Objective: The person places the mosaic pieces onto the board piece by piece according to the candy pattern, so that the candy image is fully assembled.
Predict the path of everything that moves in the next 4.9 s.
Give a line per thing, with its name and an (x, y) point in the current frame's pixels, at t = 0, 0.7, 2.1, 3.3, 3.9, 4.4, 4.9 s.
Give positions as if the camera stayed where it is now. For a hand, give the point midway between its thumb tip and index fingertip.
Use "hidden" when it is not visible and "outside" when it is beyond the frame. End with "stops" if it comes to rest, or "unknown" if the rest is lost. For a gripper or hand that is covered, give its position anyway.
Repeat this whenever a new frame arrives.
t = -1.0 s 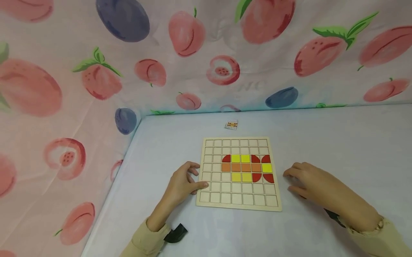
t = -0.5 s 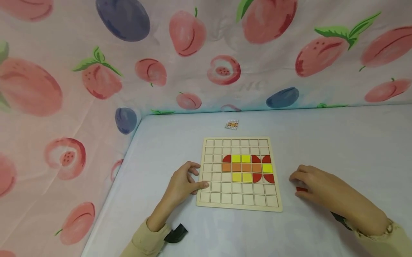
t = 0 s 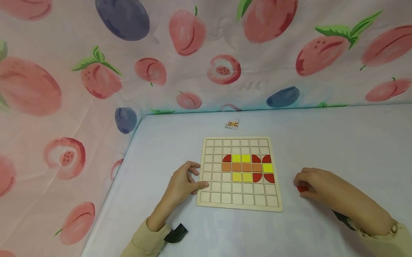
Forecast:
red quarter-circle mosaic piece: (303, 188) (299, 183) (252, 169) (228, 174) stops
right hand: (299, 194) (293, 190) (250, 173) (227, 175) stops

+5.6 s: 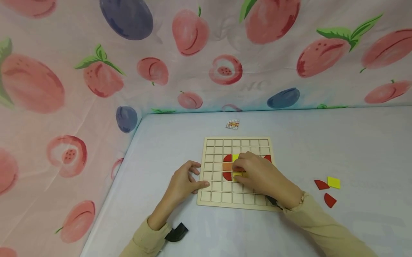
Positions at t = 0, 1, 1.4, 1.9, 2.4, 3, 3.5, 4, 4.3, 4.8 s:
red quarter-circle mosaic piece: (321, 184) (321, 184) (321, 184) (321, 184) (321, 184) (321, 184) (321, 184) (321, 184) (319, 183) (306, 179)
right hand: (236, 175) (278, 178) (290, 182) (301, 187) (308, 190) (312, 187) (311, 188) (310, 188) (309, 188) (300, 184)

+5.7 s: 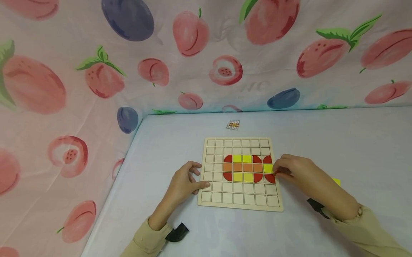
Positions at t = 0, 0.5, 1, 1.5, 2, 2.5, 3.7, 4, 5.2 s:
red quarter-circle mosaic piece: (279, 171) (262, 169) (248, 168) (238, 165) (231, 162) (224, 159) (219, 158) stops
right hand: (275, 176) (260, 172) (246, 169) (238, 165) (231, 161) (223, 158) (216, 157) stops

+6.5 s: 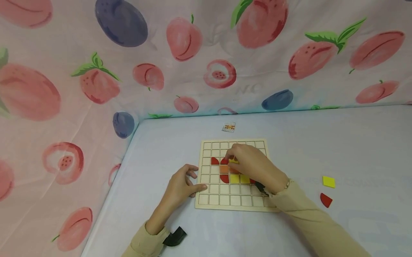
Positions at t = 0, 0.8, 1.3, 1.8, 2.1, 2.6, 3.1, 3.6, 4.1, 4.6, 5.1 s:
right hand: (228, 164) (251, 172) (263, 176) (277, 180) (285, 185) (298, 195) (311, 201) (320, 202) (323, 199) (322, 201) (319, 203)

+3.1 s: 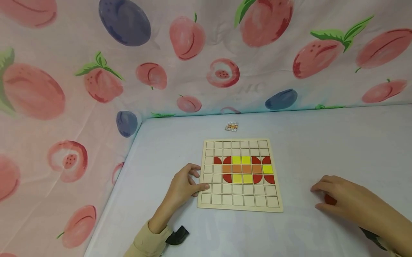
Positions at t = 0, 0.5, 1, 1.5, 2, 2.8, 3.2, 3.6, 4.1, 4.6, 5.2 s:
red quarter-circle mosaic piece: (330, 200) (332, 200) (335, 198) (332, 198) (327, 198) (308, 186) (301, 183) (289, 179) (271, 176) (252, 175) (236, 173)
right hand: (315, 202) (324, 203) (327, 200) (327, 202) (323, 203) (304, 191) (296, 188) (286, 183) (268, 181) (250, 177) (235, 174)

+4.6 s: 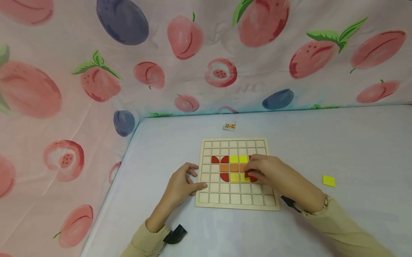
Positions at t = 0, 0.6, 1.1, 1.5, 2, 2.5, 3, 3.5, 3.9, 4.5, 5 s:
red quarter-circle mosaic piece: (249, 173) (234, 172) (221, 176) (216, 176) stops
right hand: (248, 175) (233, 173) (221, 175) (216, 176) (214, 177) (214, 177) (220, 174) (238, 173) (253, 172) (276, 175) (294, 179)

